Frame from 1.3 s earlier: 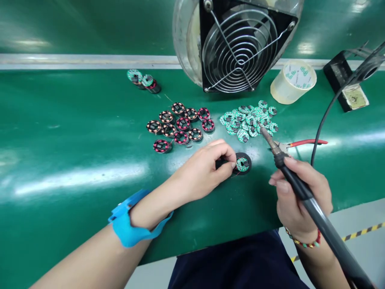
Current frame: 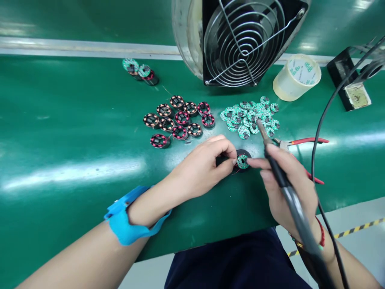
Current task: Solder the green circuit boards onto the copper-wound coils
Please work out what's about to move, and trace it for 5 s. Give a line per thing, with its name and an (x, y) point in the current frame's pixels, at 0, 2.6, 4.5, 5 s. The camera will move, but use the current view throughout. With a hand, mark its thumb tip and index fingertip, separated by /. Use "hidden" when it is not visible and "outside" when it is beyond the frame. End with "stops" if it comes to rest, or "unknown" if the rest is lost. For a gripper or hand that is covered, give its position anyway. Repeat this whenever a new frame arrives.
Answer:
soldering iron: (283, 181) hidden (300, 183) (302, 192)

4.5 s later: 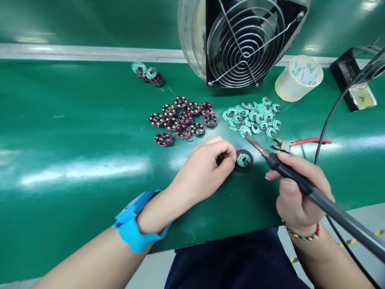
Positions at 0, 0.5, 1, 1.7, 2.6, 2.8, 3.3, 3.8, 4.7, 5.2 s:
soldering iron: (299, 181) (301, 190) (289, 181) (276, 172) (276, 180) (272, 179) (277, 173) (279, 174) (267, 180) (267, 173)
green ring circuit board: (243, 160) (243, 160) (243, 160) (253, 161) (251, 169) (248, 167) (197, 117) (134, 79) stops
pink copper-wound coil: (242, 164) (242, 164) (242, 164) (242, 161) (243, 166) (243, 166) (198, 122) (141, 86) stops
copper-wound coil: (156, 120) (156, 120) (156, 120) (156, 120) (156, 120) (156, 120) (156, 120) (156, 120) (242, 180) (248, 171)
left hand: (231, 157)/(233, 165) (230, 157)/(231, 166) (230, 157)/(232, 165) (242, 166)/(248, 158) (247, 157)/(255, 153) (248, 159)/(259, 156) (198, 124)/(197, 108) (133, 101)/(129, 86) (231, 178)/(254, 179) (243, 167)/(232, 182)
right hand: (270, 180)/(277, 152) (288, 189)/(274, 169) unknown

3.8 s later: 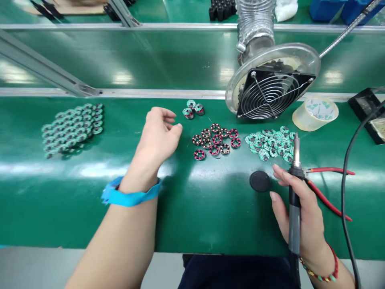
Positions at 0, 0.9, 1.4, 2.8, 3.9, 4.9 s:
soldering iron: (295, 197) (283, 201) (283, 194) (305, 186) (301, 190) (281, 185)
copper-wound coil: (197, 140) (260, 197) (265, 191) (265, 181) hidden (255, 179)
green ring circuit board: hidden hidden hidden hidden (279, 182) (263, 180)
left hand: (184, 127)/(184, 116) (249, 195)/(270, 198) (261, 186)/(250, 198) (255, 141)/(255, 137) (281, 179)/(274, 173) (246, 179)/(255, 175)
right hand: (271, 194)/(280, 174) (260, 205)/(267, 177) (260, 195)/(267, 175) (284, 182)/(292, 160) (275, 187)/(282, 169) (267, 188)/(264, 165)

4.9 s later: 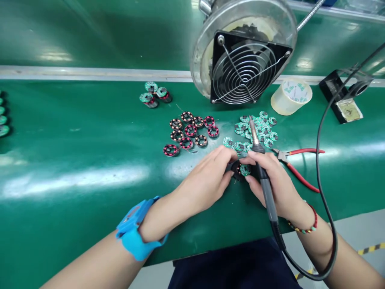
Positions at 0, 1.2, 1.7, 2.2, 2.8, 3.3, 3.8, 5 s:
soldering iron: (262, 173) (259, 176) (258, 178) (302, 201) (297, 208) (296, 207) (294, 193) (264, 185)
left hand: (228, 171)/(236, 165) (236, 168)/(238, 174) (232, 167)/(235, 172) (232, 168)/(233, 173) (231, 167)/(232, 173) (231, 167)/(233, 172) (231, 167)/(233, 172) (234, 169)/(236, 174)
right hand: (249, 177)/(244, 154) (246, 174)/(239, 155) (248, 176)/(238, 159) (284, 206)/(282, 179) (277, 209)/(273, 185) (274, 209)/(274, 187) (274, 193)/(283, 167) (252, 185)/(243, 164)

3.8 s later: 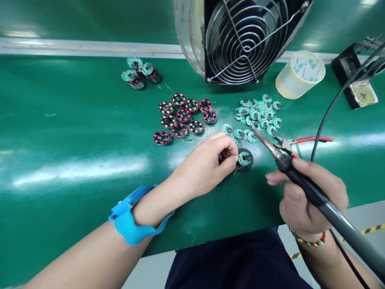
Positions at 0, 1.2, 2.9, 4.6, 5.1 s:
soldering iron: (306, 185) (268, 176) (304, 173) (294, 175) (302, 173)
right hand: (280, 185)/(293, 156) (254, 175)/(245, 152) (276, 168)/(285, 139) (268, 170)/(274, 143) unknown

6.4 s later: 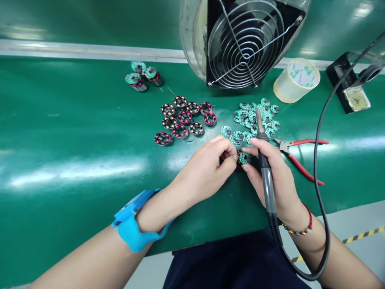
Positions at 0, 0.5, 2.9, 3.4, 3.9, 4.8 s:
soldering iron: (266, 171) (265, 165) hidden (262, 170) (275, 169) (283, 172)
green ring circuit board: (245, 158) (246, 158) (243, 158) (245, 159) (252, 160) (259, 161)
left hand: (232, 156)/(233, 163) (231, 155)/(233, 163) (231, 156)/(231, 164) (233, 158)/(235, 161) (241, 162)/(241, 161) (244, 165)/(243, 157)

